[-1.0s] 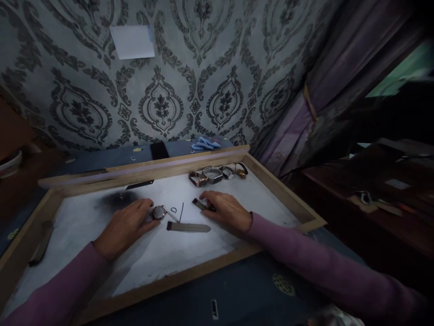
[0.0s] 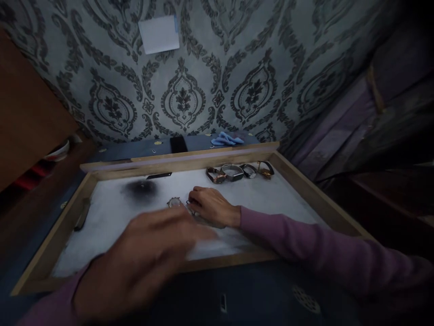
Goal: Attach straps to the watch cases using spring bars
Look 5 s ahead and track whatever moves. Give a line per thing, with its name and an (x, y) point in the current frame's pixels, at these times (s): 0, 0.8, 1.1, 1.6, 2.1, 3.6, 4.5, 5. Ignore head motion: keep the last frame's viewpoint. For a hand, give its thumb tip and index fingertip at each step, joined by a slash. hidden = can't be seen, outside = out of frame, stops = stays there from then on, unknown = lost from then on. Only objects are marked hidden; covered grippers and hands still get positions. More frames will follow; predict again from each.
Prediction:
round metal watch case: (175, 203) (177, 203) (179, 202) (179, 205) hidden (184, 211) hidden hidden
long leather watch strap: (203, 221) (203, 221) (203, 221) (203, 221) (203, 221) (209, 229) (201, 218) (196, 212)
tiny metal spring bar: (188, 207) (189, 202) (186, 200) (182, 202) (180, 198) hidden hidden hidden
left hand: (163, 264)/(182, 251) (174, 196)/(179, 198) (177, 199)/(179, 200) (182, 199)/(181, 207) (180, 207)/(180, 212) (187, 214)/(189, 213) (184, 214)/(185, 218) (188, 205)/(188, 207)
right hand: (190, 204)/(192, 206) (197, 204)/(194, 206) (194, 204)/(191, 204) (187, 205)/(186, 206) (194, 204)/(195, 207) (194, 216)/(196, 217) (194, 219)/(197, 222) (192, 207)/(200, 215)

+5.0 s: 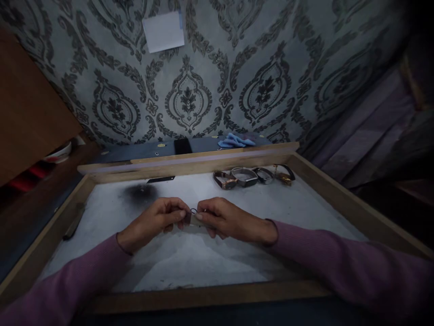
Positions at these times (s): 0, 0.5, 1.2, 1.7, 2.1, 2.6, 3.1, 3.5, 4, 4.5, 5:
tiny metal spring bar: hidden hidden (182, 204) (185, 213) (188, 214) (190, 214) (191, 214) (194, 209) (195, 210) (190, 215) (188, 215)
left hand: (191, 214)/(191, 216) (191, 226)/(195, 215) (192, 216)/(187, 220) (192, 219)/(184, 221) (192, 219)/(185, 223) (193, 220)/(185, 223) (192, 220)/(185, 224) stops
right hand: (196, 216)/(205, 227) (195, 214)/(204, 226) (194, 215)/(203, 226) (190, 214)/(193, 223) (190, 216)/(189, 223) (192, 214)/(187, 219) (191, 210)/(197, 220) (197, 212)/(196, 220) (194, 218)/(195, 210) (187, 219)/(194, 219) (188, 216)/(190, 219)

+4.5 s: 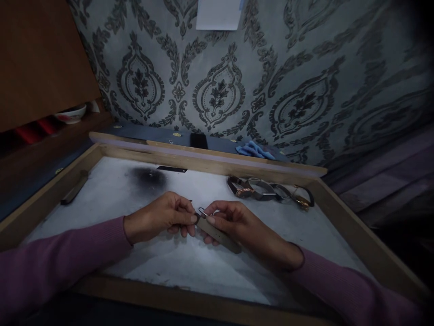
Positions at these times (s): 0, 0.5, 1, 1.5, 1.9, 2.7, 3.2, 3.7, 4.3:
right hand: (203, 218)/(205, 219) (203, 216)/(201, 219) (204, 217)/(202, 224) (204, 216)/(202, 223) (205, 215)/(203, 222) (204, 217)/(202, 222) (202, 220)/(201, 228) (205, 221)/(200, 230) (203, 225)/(198, 234)

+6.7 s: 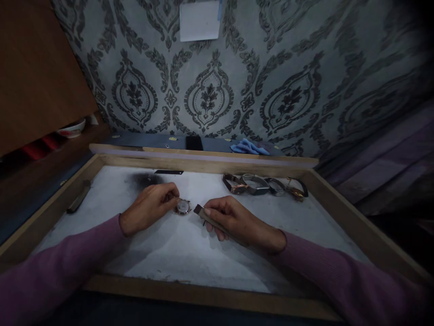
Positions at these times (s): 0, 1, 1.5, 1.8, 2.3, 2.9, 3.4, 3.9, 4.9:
left hand: (180, 199)/(177, 203) (190, 202)/(183, 208) (192, 206)/(186, 212) (193, 208)/(188, 213) stops

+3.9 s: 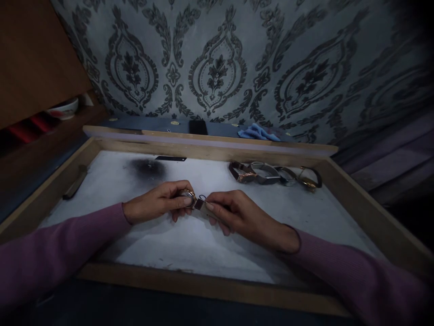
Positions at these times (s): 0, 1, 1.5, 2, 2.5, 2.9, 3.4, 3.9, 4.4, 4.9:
right hand: (204, 206)/(212, 224) (203, 206)/(205, 222) (203, 208)/(204, 224) (204, 208)/(204, 222) (204, 206)/(207, 222) (205, 204)/(206, 219) (206, 203)/(207, 218) (208, 201)/(197, 196) stops

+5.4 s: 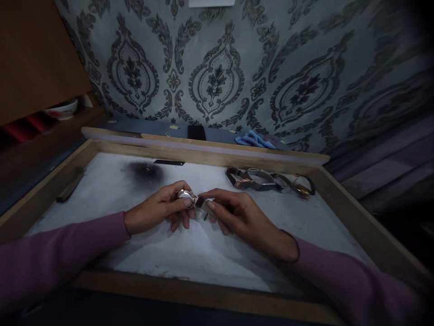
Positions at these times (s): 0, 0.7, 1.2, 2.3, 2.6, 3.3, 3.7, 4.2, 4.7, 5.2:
round metal watch case: (186, 197) (185, 200) (185, 200) (185, 200) (186, 200) (194, 191) (194, 192) stops
long leather watch strap: (214, 214) (214, 212) (215, 214) (213, 215) (213, 214) (229, 207) (227, 208) stops
left hand: (196, 198)/(191, 203) (197, 209)/(194, 208) (198, 209)/(193, 209) (197, 211)/(194, 212) (197, 212)/(194, 211) (203, 203)/(201, 199) (200, 203)/(202, 200) stops
right hand: (206, 204)/(195, 201) (205, 203)/(196, 200) (205, 203)/(201, 201) (207, 205)/(200, 203) (208, 205)/(200, 203) (219, 195)/(213, 193) (217, 196)/(210, 193) (216, 197)/(209, 195) stops

